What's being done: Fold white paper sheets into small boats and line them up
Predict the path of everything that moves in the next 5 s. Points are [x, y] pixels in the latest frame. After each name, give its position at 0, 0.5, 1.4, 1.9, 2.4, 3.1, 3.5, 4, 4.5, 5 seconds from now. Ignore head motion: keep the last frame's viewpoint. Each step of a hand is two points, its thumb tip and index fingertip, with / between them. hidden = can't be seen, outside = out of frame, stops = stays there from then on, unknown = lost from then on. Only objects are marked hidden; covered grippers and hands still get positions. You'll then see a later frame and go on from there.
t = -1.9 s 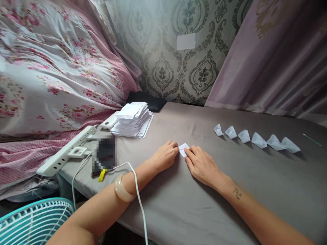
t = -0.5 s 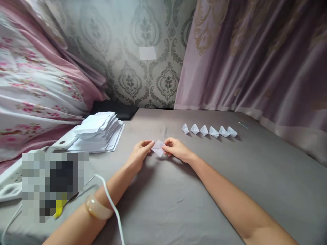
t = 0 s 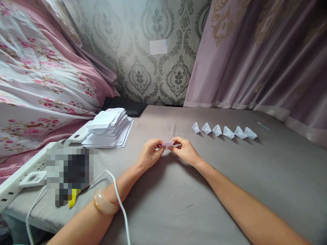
white folded paper boat: [168, 144] [167, 148] [165, 148] [165, 148] [164, 148] [163, 148] [165, 148] [164, 148] [165, 144] [162, 141]
left hand: [164, 147]/[164, 148] [164, 152]/[165, 154] [159, 150]/[158, 154] [159, 150]/[158, 153] [156, 154]/[162, 155] [155, 162]/[158, 164] [157, 152]/[159, 155] [166, 152]/[163, 150] [166, 147]/[165, 148] [163, 145]/[163, 144]
right hand: [170, 148]/[169, 144] [172, 150]/[170, 153] [170, 146]/[174, 150] [170, 147]/[173, 151] [172, 152]/[167, 154] [168, 157]/[168, 156] [168, 149]/[168, 146] [168, 150]/[166, 149] [172, 142]/[169, 139] [169, 147]/[163, 141]

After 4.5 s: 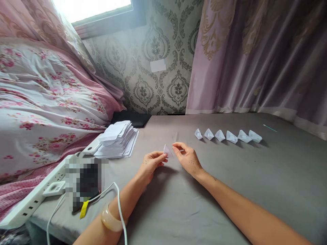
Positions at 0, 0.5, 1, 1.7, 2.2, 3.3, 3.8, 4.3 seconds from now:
white folded paper boat: [167, 151] [165, 148] [169, 150] [172, 161] [169, 154] [171, 156] [175, 160] [174, 160]
left hand: [168, 154]/[168, 155] [166, 152]/[166, 152] [169, 153]/[169, 151] [169, 157]/[167, 164] [169, 155]/[165, 154] [171, 157]/[170, 162] [169, 160]/[172, 161] [173, 163]/[175, 164]
right hand: [174, 149]/[171, 147] [172, 154]/[165, 149] [169, 152]/[167, 154] [176, 160]/[175, 165] [168, 154]/[171, 153] [170, 152]/[171, 159] [174, 154]/[175, 160] [179, 158]/[176, 160]

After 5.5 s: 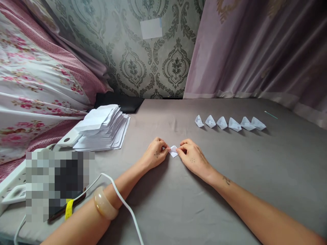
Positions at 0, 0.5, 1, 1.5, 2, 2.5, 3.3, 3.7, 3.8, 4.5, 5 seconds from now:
right hand: [178, 149]/[179, 156] [178, 149]/[181, 156] [178, 149]/[180, 150] [178, 149]/[177, 149] [176, 148]/[175, 157] [174, 148]/[180, 158] [170, 155]/[172, 161] [175, 148]/[174, 147] [176, 147]/[174, 146] [179, 147]/[177, 149] [178, 152]/[176, 154]

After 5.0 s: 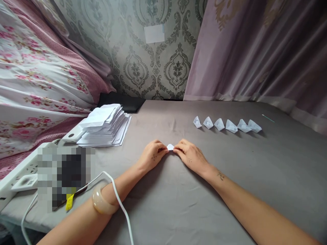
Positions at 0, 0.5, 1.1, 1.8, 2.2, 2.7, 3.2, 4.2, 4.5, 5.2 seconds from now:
left hand: [168, 150]/[167, 152] [167, 147]/[164, 150] [167, 147]/[166, 148] [171, 145]/[168, 144] [169, 144]/[166, 150] [170, 144]/[168, 154] [172, 147]/[165, 156] [171, 149]/[170, 155] [169, 150]/[171, 150] [169, 149]/[172, 148]
right hand: [175, 149]/[174, 152] [174, 146]/[176, 151] [174, 146]/[175, 147] [173, 145]/[173, 144] [174, 141]/[172, 152] [172, 146]/[174, 156] [173, 145]/[173, 157] [175, 148]/[174, 155] [176, 149]/[173, 152] [177, 150]/[173, 149]

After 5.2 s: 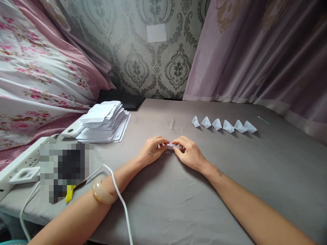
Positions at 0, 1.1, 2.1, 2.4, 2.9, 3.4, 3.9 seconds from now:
left hand: [168, 146]/[171, 145] [163, 146]/[165, 145] [165, 146]/[166, 150] [167, 145]/[166, 149] [162, 141]/[166, 137] [163, 144]/[168, 139] [165, 145]/[169, 141]
right hand: [176, 148]/[172, 146] [180, 147]/[178, 147] [177, 150]/[177, 152] [176, 151]/[177, 155] [172, 147]/[174, 140] [172, 146]/[165, 143] [171, 146]/[166, 152]

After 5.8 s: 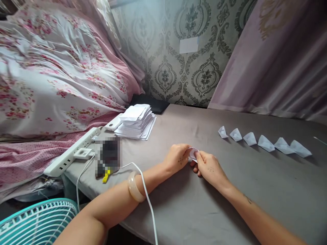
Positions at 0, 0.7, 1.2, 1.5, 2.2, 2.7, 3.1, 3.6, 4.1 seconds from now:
white folded paper boat: [193, 154] [193, 155] [188, 148] [188, 149] [189, 151] [189, 151] [187, 151] [188, 151] [244, 133]
left hand: [190, 150]/[193, 154] [192, 149]/[194, 152] [186, 145]/[189, 147] [186, 147]/[190, 148] [190, 150]/[192, 150] [192, 148]/[192, 150] [190, 145]/[188, 150] [190, 144]/[187, 152] [186, 137]/[185, 144]
right hand: [195, 153]/[193, 162] [196, 151]/[193, 162] [195, 159]/[192, 150] [195, 160]/[190, 156] [195, 160]/[192, 161] [194, 160]/[192, 164] [194, 161]/[192, 165] [193, 161]/[193, 166] [252, 143]/[245, 141]

